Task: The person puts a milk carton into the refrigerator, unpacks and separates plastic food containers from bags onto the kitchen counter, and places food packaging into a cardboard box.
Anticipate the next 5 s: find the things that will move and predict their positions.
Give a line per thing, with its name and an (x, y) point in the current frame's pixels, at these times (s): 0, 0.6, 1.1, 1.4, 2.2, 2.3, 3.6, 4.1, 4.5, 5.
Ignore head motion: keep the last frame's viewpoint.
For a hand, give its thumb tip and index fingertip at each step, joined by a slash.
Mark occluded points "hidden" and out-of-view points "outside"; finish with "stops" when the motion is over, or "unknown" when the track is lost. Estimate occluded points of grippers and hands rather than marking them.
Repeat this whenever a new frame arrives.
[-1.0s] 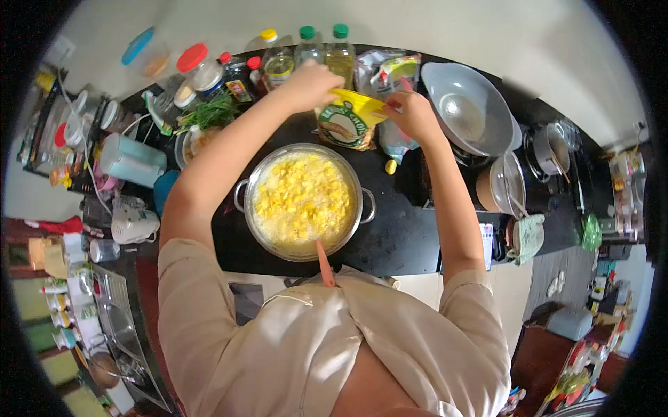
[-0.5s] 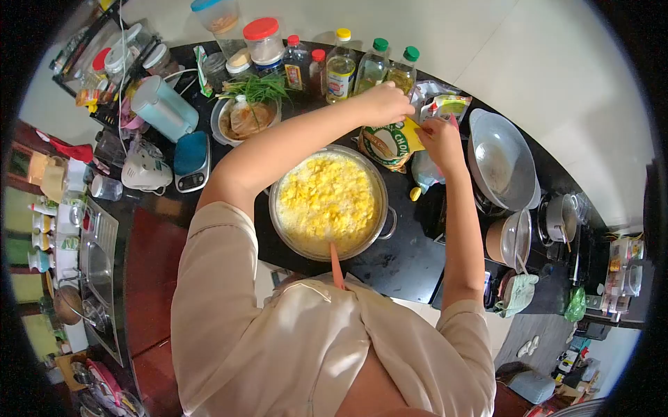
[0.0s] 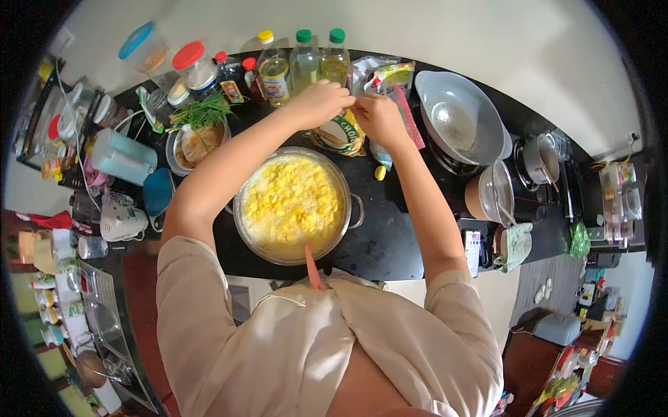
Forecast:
yellow flour bag: (339, 131) (346, 128) (342, 110) (382, 104) outside outside outside outside stops
pink and clear plastic pouch: (392, 133) (391, 135) (421, 122) (449, 270) outside outside outside stops
left hand: (343, 111)/(347, 105) (357, 110)/(348, 103) (352, 79)/(335, 80) (386, 42)/(397, 25) outside outside outside outside (470, 401)/(472, 397) (460, 405)/(467, 400)
right hand: (356, 111)/(360, 109) (398, 102)/(405, 106) (440, 112)/(441, 118) (469, 279)/(470, 273) outside outside outside outside outside (461, 416)/outside

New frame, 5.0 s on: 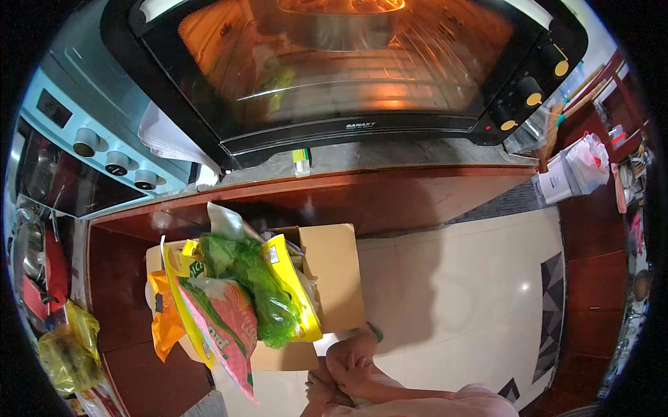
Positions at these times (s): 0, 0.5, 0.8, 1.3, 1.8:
left hand: (336, 381)/(307, 373) (332, 380)/(309, 370) (339, 391)/(325, 383) (353, 409)/(347, 404) outside
right hand: (339, 380)/(338, 362) (339, 384)/(338, 359) (354, 384)/(357, 358) (394, 398)/(391, 375) outside

